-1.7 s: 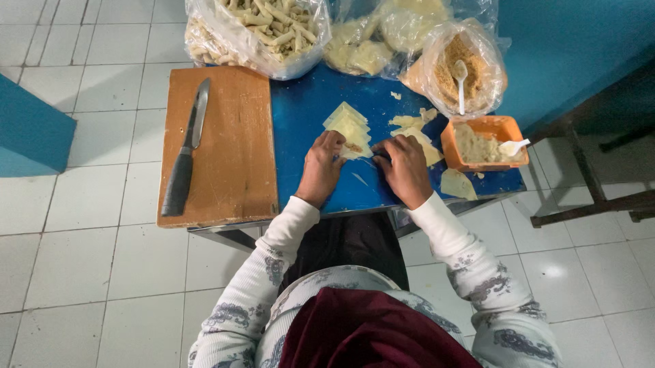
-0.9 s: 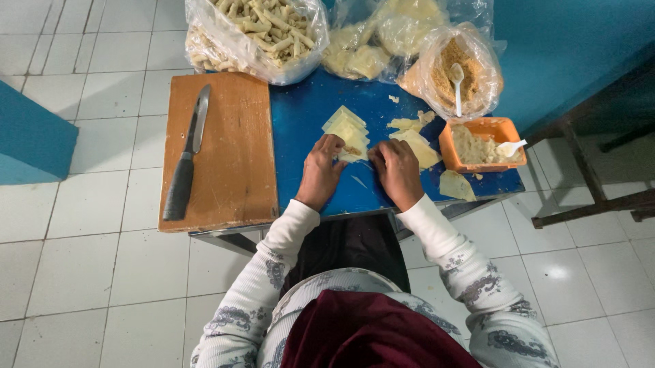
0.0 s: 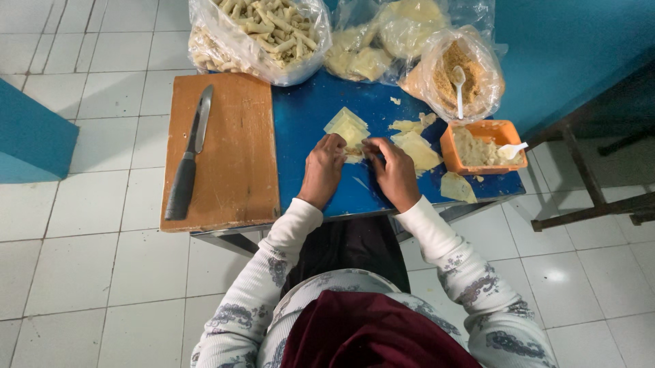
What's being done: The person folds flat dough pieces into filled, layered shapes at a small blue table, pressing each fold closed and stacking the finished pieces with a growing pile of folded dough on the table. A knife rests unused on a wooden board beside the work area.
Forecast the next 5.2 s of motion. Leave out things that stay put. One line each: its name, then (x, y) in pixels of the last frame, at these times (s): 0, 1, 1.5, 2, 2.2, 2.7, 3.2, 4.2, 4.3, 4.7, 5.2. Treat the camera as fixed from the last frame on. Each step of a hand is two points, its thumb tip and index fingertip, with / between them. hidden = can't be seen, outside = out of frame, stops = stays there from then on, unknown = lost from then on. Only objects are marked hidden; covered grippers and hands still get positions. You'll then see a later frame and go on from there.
thin yellow dough wrapper: (352, 147) (348, 142) (349, 145) (349, 143) (349, 143) (348, 142) (348, 140) (347, 133) (347, 131) (354, 81) hidden
left hand: (345, 157)/(344, 144) (339, 141)/(343, 141) (348, 152)/(350, 142) (347, 142)/(348, 138) (345, 146)/(346, 136) (343, 139)/(346, 138) (343, 142)/(347, 135) (351, 173)/(349, 150) (353, 171)/(349, 149) (355, 174)/(355, 151) (356, 175)/(356, 154)
right hand: (369, 154)/(367, 141) (357, 144)/(361, 140) (353, 153)/(356, 146) (352, 152)/(356, 142) (352, 150)/(355, 146) (352, 150)/(356, 143) (353, 147)/(355, 138) (353, 136)/(342, 114) (347, 132)/(341, 110) (353, 72)/(349, 59) (468, 70)/(471, 66)

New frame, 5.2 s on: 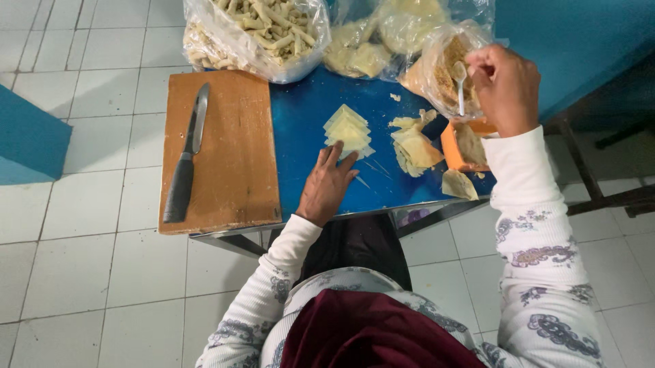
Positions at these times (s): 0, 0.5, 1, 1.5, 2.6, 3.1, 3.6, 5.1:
white plastic spoon: (461, 84) (459, 81) (464, 89) (461, 88) (363, 148) (363, 147) (471, 72) (466, 78)
left hand: (356, 172)/(356, 151) (355, 171)/(354, 151) (351, 171)/(352, 152) (350, 171)/(349, 152) (332, 153)/(321, 143) (325, 147)/(323, 137) (328, 151)/(326, 131) (347, 162)/(345, 142)
right hand: (468, 65)/(471, 61) (468, 93)/(472, 79) (474, 97)/(470, 92) (473, 95)/(468, 87) (386, 155)/(376, 146) (393, 158)/(378, 146) (482, 85)/(479, 72) (360, 145)/(361, 139)

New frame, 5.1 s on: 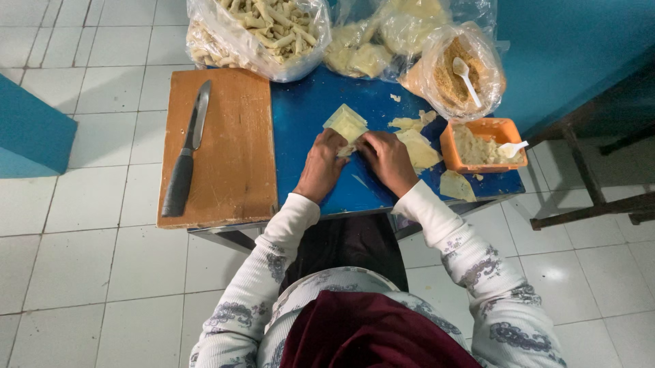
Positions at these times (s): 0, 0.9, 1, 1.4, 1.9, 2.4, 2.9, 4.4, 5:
left hand: (347, 162)/(345, 142) (339, 138)/(343, 137) (339, 136)/(345, 135) (338, 133)/(343, 132) (347, 139)/(344, 134) (346, 132)/(344, 130) (339, 135)/(344, 129) (349, 165)/(349, 143) (347, 164)/(350, 144)
right hand: (360, 145)/(361, 139) (355, 142)/(355, 137) (352, 140)/(355, 137) (350, 139)/(353, 134) (347, 139)/(351, 135) (344, 139)/(351, 134) (347, 135)/(351, 132) (391, 3)/(378, 2) (463, 88)/(474, 85)

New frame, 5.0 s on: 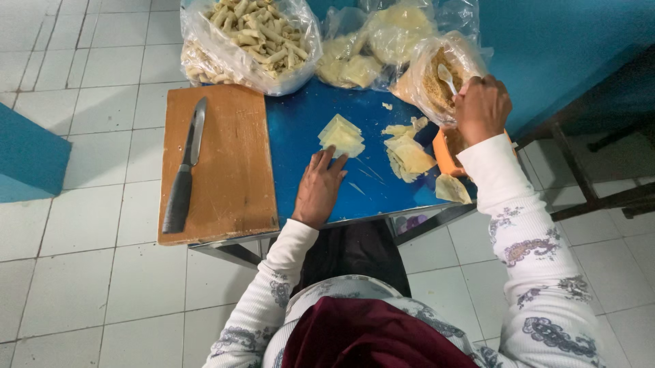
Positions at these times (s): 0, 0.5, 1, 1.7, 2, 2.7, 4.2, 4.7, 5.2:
white plastic spoon: (450, 83) (468, 90) (465, 104) (357, 140) (356, 144) (362, 141) (461, 103) stops
left hand: (344, 173)/(345, 153) (344, 172)/(344, 153) (343, 173)/(343, 154) (327, 152)/(316, 144) (326, 148)/(318, 142) (327, 147)/(325, 140) (338, 151)/(334, 135) (342, 156)/(337, 136) (343, 157)/(338, 136)
right hand: (452, 93)/(463, 91) (481, 100)/(482, 96) (478, 108)/(477, 104) (373, 141)/(365, 137) (368, 141)/(371, 140) (382, 140)/(380, 139) (359, 144)/(362, 138) stops

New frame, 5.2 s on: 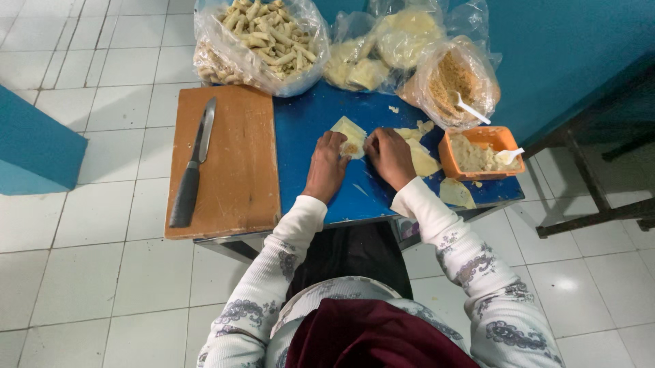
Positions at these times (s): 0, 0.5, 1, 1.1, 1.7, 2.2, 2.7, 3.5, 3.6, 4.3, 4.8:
thin yellow dough wrapper: (351, 143) (351, 144) (349, 138) (348, 137) (346, 140) (345, 138) (347, 136) (344, 129) (346, 121) hidden hidden
thin yellow dough wrapper: hidden hidden hidden hidden hidden hidden hidden (347, 140) (347, 140) (347, 140) (362, 140)
left hand: (349, 158)/(345, 138) (351, 158)/(347, 139) (346, 144)/(346, 139) (340, 137)/(343, 137) (341, 140)/(346, 137) (340, 131)/(344, 130) (328, 148)/(333, 133) (342, 165)/(344, 147) (340, 167)/(343, 145) (336, 139)/(324, 129) (355, 130)/(349, 131)
right hand: (366, 144)/(371, 140) (363, 151)/(359, 143) (351, 133)/(357, 130) (349, 131)/(354, 130) (347, 144)/(349, 135) (345, 139)/(346, 131) (355, 142)/(343, 131) (339, 129)/(324, 105) (338, 119)/(331, 91) (466, 86)/(468, 86) (477, 110)/(481, 113)

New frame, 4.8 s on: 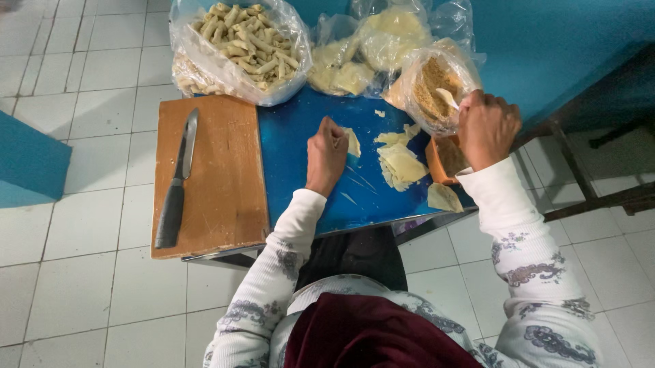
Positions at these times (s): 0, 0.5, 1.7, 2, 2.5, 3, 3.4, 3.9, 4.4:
white plastic spoon: (451, 102) (455, 114) (351, 185) (361, 173) (403, 143) (447, 112) stops
thin yellow dough wrapper: (350, 143) (338, 177) stops
left hand: (343, 133)/(337, 134) (322, 179)/(316, 173) (319, 193)/(314, 178) (317, 192)/(314, 188) (319, 192)/(321, 190) (317, 195)/(321, 191) (321, 192)/(323, 188) (335, 203)/(328, 186) (326, 181)/(326, 182)
right hand: (464, 108)/(468, 111) (464, 113)/(467, 114) (365, 185)/(362, 180) (376, 175)/(377, 170) (431, 118)/(424, 113) (355, 186)/(360, 183) (351, 187)/(352, 178) (356, 195)/(347, 186) (343, 178)/(344, 174)

